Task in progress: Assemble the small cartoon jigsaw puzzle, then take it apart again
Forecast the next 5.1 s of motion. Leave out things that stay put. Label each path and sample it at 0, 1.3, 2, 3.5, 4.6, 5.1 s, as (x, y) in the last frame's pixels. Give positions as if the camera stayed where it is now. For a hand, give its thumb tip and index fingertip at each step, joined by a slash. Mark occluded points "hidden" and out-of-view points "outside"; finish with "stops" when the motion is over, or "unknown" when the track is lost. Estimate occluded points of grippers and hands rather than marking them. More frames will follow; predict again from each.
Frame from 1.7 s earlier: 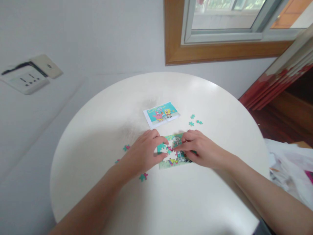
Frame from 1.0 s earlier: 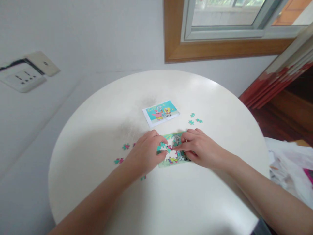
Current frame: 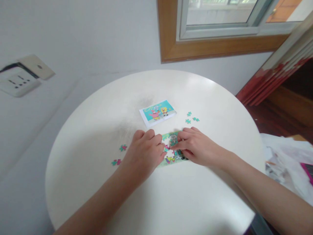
left hand: (163, 152)/(161, 152) (164, 150)/(162, 152) (165, 152)/(161, 152) (166, 149)/(165, 148) (160, 150)/(161, 145) (161, 147)/(158, 145)

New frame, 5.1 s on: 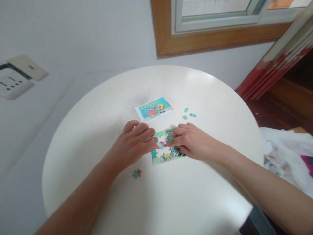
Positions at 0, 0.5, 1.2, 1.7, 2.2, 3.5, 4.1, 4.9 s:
teal and pink cartoon jigsaw piece: (160, 146) (160, 146) (162, 146) (164, 142) (164, 142) (167, 132) (162, 131) (165, 137)
left hand: (157, 145)/(154, 142) (158, 145)/(150, 143) (160, 159)/(164, 150) (172, 170)/(167, 152) (171, 167)/(168, 151) (167, 164)/(168, 150) (158, 129)/(157, 134) (163, 134)/(162, 136)
right hand: (178, 145)/(167, 149) (179, 145)/(168, 149) (177, 146)/(168, 148) (167, 144)/(160, 143) (168, 142)/(161, 143) (166, 130)/(166, 131) (164, 132)/(166, 135) (175, 140)/(173, 145)

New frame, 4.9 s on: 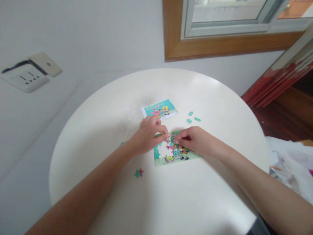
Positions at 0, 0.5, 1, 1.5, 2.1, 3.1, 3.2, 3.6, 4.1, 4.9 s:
left hand: (167, 135)/(166, 137) (167, 136)/(165, 138) (167, 138)/(163, 138) (167, 138)/(164, 136) (166, 136)/(165, 134) (143, 127)/(146, 126) (138, 127)/(142, 128) (133, 133)/(136, 136) (124, 142)/(129, 141) (129, 146)/(132, 145)
right hand: (178, 143)/(176, 147) (179, 148)/(170, 150) (179, 148)/(171, 152) (179, 148)/(170, 150) (179, 149)/(171, 152) (185, 129)/(180, 130) (186, 131)/(181, 131) (187, 132)/(181, 133) stops

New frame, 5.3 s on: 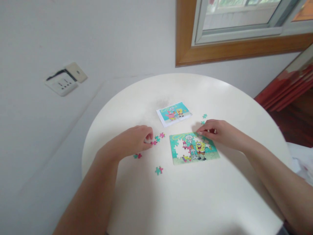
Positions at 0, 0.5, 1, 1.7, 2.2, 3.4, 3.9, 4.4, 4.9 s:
pink jigsaw piece: (155, 142) (155, 143) (157, 146) (157, 146) (157, 145) (163, 147) (162, 148) (161, 149) (165, 145)
left hand: (148, 145)/(150, 143) (149, 144)/(152, 144) (155, 148)/(155, 144) (153, 148)/(154, 147) (156, 147)/(155, 147) (160, 146)/(162, 146) (153, 147)/(155, 148) (158, 150)/(159, 149) (162, 144)/(161, 146)
right hand: (203, 133)/(198, 135) (203, 134)/(198, 137) (202, 134)/(198, 137) (201, 134)/(197, 137) (201, 134)/(197, 137) (196, 135)/(190, 136) (165, 150)/(164, 147) (169, 149)/(164, 148) (172, 144)/(167, 146)

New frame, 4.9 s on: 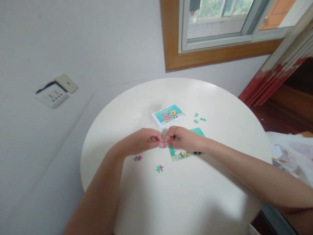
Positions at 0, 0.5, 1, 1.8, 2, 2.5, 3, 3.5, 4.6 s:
pink jigsaw piece: (163, 144) (181, 140) (185, 147) stops
left hand: (160, 144)/(159, 146) (179, 137)/(176, 141) (184, 146)/(181, 147) (182, 145)/(182, 142) (182, 147)/(182, 143) (181, 145)/(181, 141) (166, 138)/(166, 138) (156, 172)/(158, 165) (164, 166)/(161, 163)
right hand: (169, 143)/(165, 146) (182, 141)/(184, 144) (194, 143)/(188, 148) (195, 144)/(190, 148) (196, 148)/(188, 153) (195, 151)/(189, 158) (195, 149)/(185, 153) (195, 142)/(188, 147) (196, 143)/(189, 147)

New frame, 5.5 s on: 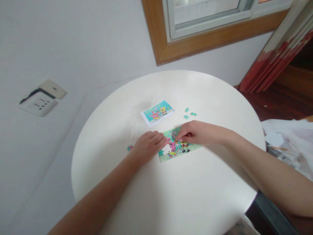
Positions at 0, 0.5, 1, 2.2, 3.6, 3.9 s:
right hand: (183, 141)/(177, 146) (182, 142)/(175, 147) (183, 142)/(174, 146) (181, 140)/(171, 144) (170, 139)/(169, 137) (172, 139)/(168, 137)

